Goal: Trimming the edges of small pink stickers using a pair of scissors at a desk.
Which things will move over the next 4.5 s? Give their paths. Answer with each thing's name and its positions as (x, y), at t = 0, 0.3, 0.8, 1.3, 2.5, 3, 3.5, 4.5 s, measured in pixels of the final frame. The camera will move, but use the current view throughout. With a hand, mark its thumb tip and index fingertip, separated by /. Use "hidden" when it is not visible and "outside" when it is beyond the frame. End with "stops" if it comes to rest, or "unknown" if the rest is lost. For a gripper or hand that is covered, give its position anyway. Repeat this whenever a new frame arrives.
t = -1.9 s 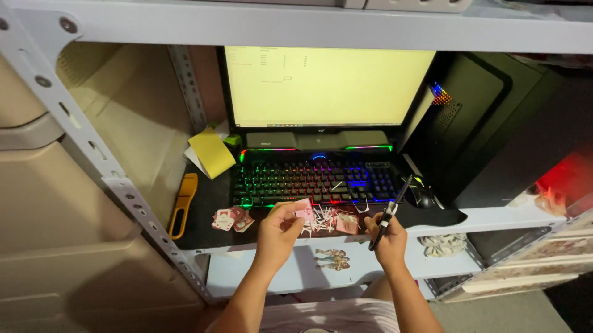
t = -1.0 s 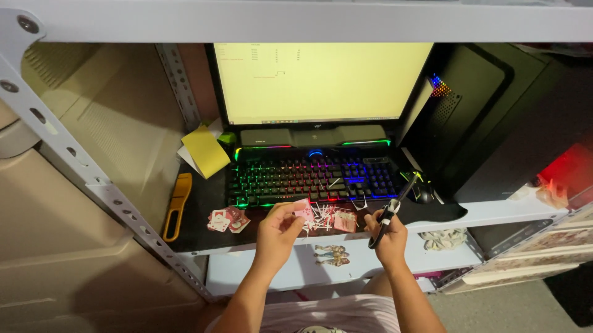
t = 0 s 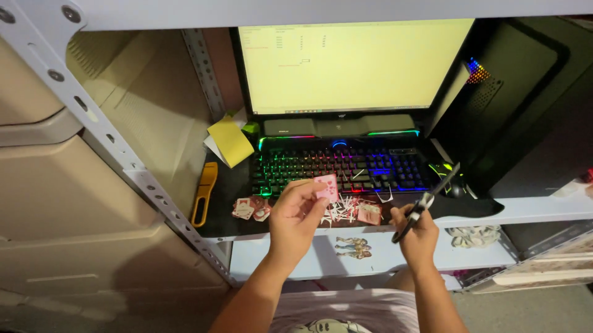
black-handled scissors: (423, 203) (366, 247) (349, 249) (350, 249) (351, 247) (350, 246) (351, 246) (346, 241)
pink sticker with hearts: (326, 188) (335, 193) (330, 201) (334, 203) (337, 201) (338, 202) (340, 205) (334, 195)
left hand: (325, 199)/(323, 185) (332, 206)/(329, 190) (331, 211)/(314, 180) (335, 212)/(320, 181) (339, 211)/(327, 185) (339, 211)/(327, 186) (342, 214)/(333, 192) (336, 204)/(328, 186)
right hand: (392, 211)/(400, 213) (357, 273)/(348, 266) (348, 281)/(336, 278) (346, 276)/(337, 281) (347, 275)/(339, 284) (346, 276)/(342, 288) (349, 276)/(341, 287) (344, 268)/(337, 278)

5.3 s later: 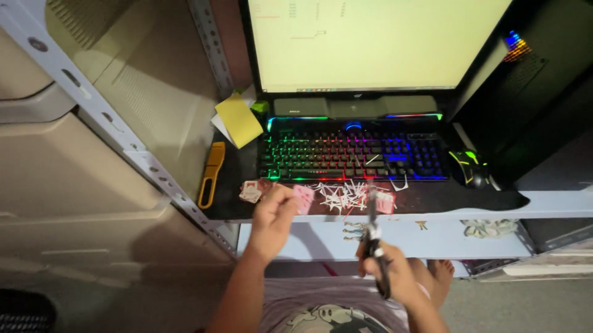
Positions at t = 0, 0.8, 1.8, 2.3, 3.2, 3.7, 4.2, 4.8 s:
black-handled scissors: (372, 235) (381, 268) (382, 266) (381, 266) (380, 266) (376, 260) (391, 244) (424, 239)
pink sticker with hearts: (302, 199) (358, 223) (362, 219) (361, 218) (361, 221) (362, 219) (323, 179) (249, 193)
left hand: (296, 200)/(300, 205) (363, 230)/(352, 229) (367, 228)/(353, 225) (366, 228)/(353, 225) (367, 229)/(352, 226) (368, 226)/(348, 222) (330, 180)/(309, 193) (326, 201)/(325, 186)
right hand: (368, 262)/(361, 261) (392, 299)/(375, 307) (389, 301)/(378, 302) (388, 299)/(376, 305) (389, 300)/(377, 310) (377, 292)/(371, 298) (389, 273)/(381, 278) (413, 261)/(409, 273)

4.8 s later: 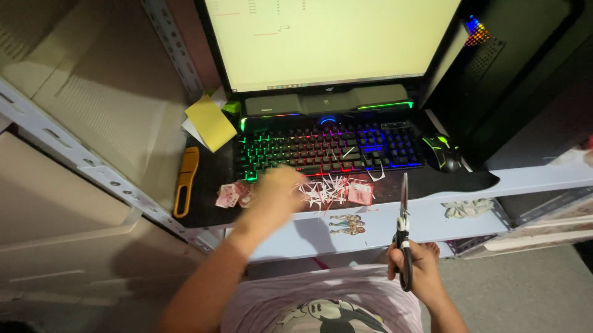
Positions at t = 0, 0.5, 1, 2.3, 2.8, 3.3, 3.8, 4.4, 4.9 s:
black-handled scissors: (403, 227) (426, 240) (404, 239) (352, 247) (344, 251) (345, 249) stops
pink sticker with lettering: (359, 192) (369, 195) (365, 190) (309, 238) (301, 230) (299, 224) (301, 222) (311, 219) (316, 215)
left hand: (305, 198)/(303, 183) (360, 206)/(357, 189) (357, 185)/(360, 186) (323, 211)/(313, 190) (320, 217)/(311, 196) (320, 219)/(318, 221) (322, 219)/(318, 224) (324, 218)/(321, 222) (325, 216)/(323, 218)
right hand: (393, 250)/(392, 262) (414, 264)/(415, 277) (395, 263)/(396, 273) (356, 291)/(334, 272) (349, 295)/(324, 273) (347, 288)/(327, 272) (347, 285)/(330, 278) stops

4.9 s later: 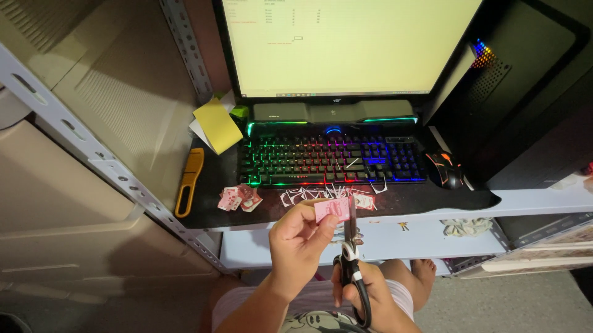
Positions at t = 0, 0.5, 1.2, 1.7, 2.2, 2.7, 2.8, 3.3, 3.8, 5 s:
pink sticker with lettering: (333, 210) (333, 208) (328, 198) stops
left hand: (331, 219)/(329, 221) (332, 216)/(328, 220) (325, 202)/(326, 187) (331, 208)/(323, 191) stops

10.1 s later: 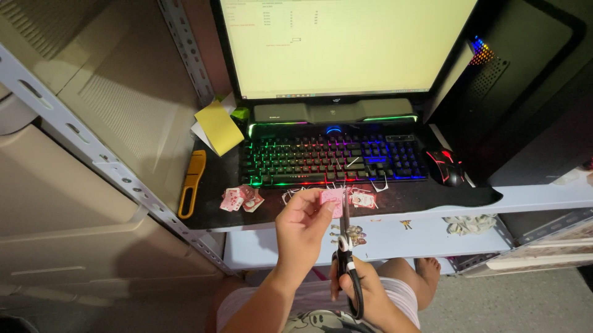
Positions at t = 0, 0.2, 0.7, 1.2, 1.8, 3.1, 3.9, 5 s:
black-handled scissors: (345, 243) (353, 237) (412, 185) (411, 192) (417, 196) (349, 247) stops
pink sticker with lettering: (332, 202) (336, 207) (339, 214) (332, 212) (343, 205) (334, 200) (333, 200) (338, 206)
left hand: (331, 204)/(328, 196) (336, 210)/(334, 201) (333, 218)/(332, 201) (325, 213)/(322, 193) (345, 219)/(341, 217) (334, 208)/(329, 214) (334, 209)/(330, 212) (339, 215)/(336, 218)
right hand: (344, 276)/(332, 279) (348, 268)/(337, 268) (358, 210)/(364, 203) (351, 214)/(365, 206) (350, 213)/(364, 207) (349, 284)/(337, 280) (348, 282)/(335, 283) (347, 280)/(338, 287)

